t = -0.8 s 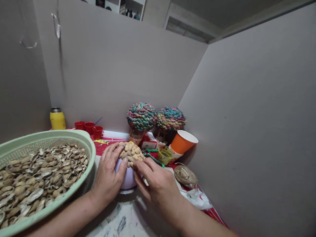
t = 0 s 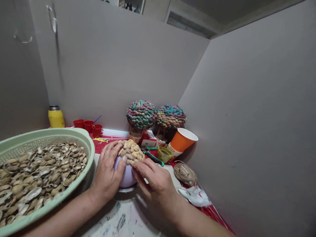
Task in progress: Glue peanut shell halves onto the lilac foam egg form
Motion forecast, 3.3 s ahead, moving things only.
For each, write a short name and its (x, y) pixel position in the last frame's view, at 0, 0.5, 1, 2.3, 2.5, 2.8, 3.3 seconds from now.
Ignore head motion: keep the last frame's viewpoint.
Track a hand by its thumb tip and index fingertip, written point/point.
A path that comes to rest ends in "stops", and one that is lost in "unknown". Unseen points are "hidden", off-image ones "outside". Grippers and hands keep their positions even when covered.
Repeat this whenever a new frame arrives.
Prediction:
right hand: (136, 170)/(130, 168) (146, 170)/(142, 165) (137, 168)/(137, 150) (139, 168)/(135, 162) (146, 170)/(142, 164) (138, 182)/(135, 166) (132, 187)/(129, 160)

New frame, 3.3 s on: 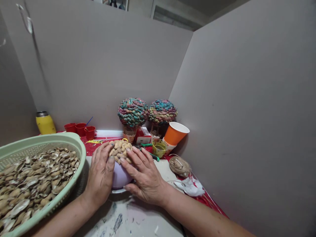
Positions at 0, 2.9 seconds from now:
lilac foam egg form with peanut shells: (121, 165) (115, 163)
left hand: (111, 157)/(114, 145) outside
right hand: (125, 187)/(121, 161) (166, 187)/(162, 168)

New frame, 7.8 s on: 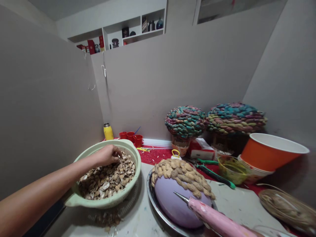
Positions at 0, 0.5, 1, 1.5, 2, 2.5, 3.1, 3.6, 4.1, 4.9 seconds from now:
pink hot glue gun: hidden hidden (272, 225) (261, 221) (259, 220) (257, 218) (253, 217) (253, 216) (256, 214) (248, 212)
peanut shell half: hidden (117, 155) (146, 173) (160, 174) (175, 175) (191, 177) (188, 174) (190, 175) (185, 170) (186, 171)
left hand: (123, 159)/(121, 157) (122, 154)/(119, 154) (145, 170)/(142, 172) (174, 189)/(183, 185) (189, 192)/(199, 186) (184, 181)/(194, 181) (183, 179)/(189, 179) (184, 181)/(191, 179) (182, 175)/(185, 171) (181, 173)/(183, 170)

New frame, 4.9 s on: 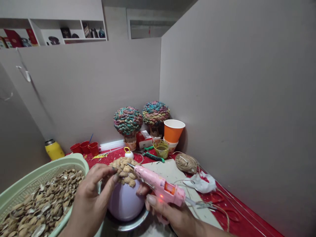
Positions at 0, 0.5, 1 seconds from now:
pink hot glue gun: (158, 186) (162, 192) (165, 202)
peanut shell half: (118, 172) (130, 192) (144, 217)
right hand: (149, 196)/(141, 198) (153, 205)/(143, 199) (146, 209)/(142, 210)

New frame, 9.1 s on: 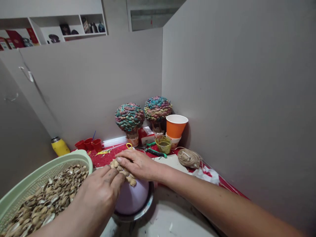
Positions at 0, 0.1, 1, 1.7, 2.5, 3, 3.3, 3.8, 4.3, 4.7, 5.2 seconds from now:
left hand: (115, 176)/(126, 177) (115, 177)/(125, 175) (119, 178)/(128, 179) (112, 186)/(113, 167) (119, 176)/(123, 163) (120, 177)/(124, 164) (122, 178)/(125, 165) (125, 180)/(124, 166) (121, 180)/(124, 166) (122, 180)/(124, 166) (126, 180)/(123, 167)
right hand: (117, 160)/(113, 161) (116, 160)/(113, 161) (117, 161)/(114, 161) (119, 160)/(115, 159) (132, 183)/(126, 184) (129, 180)/(126, 185) (129, 181)/(127, 186) (133, 178)/(129, 182) (133, 179)/(129, 183) stops

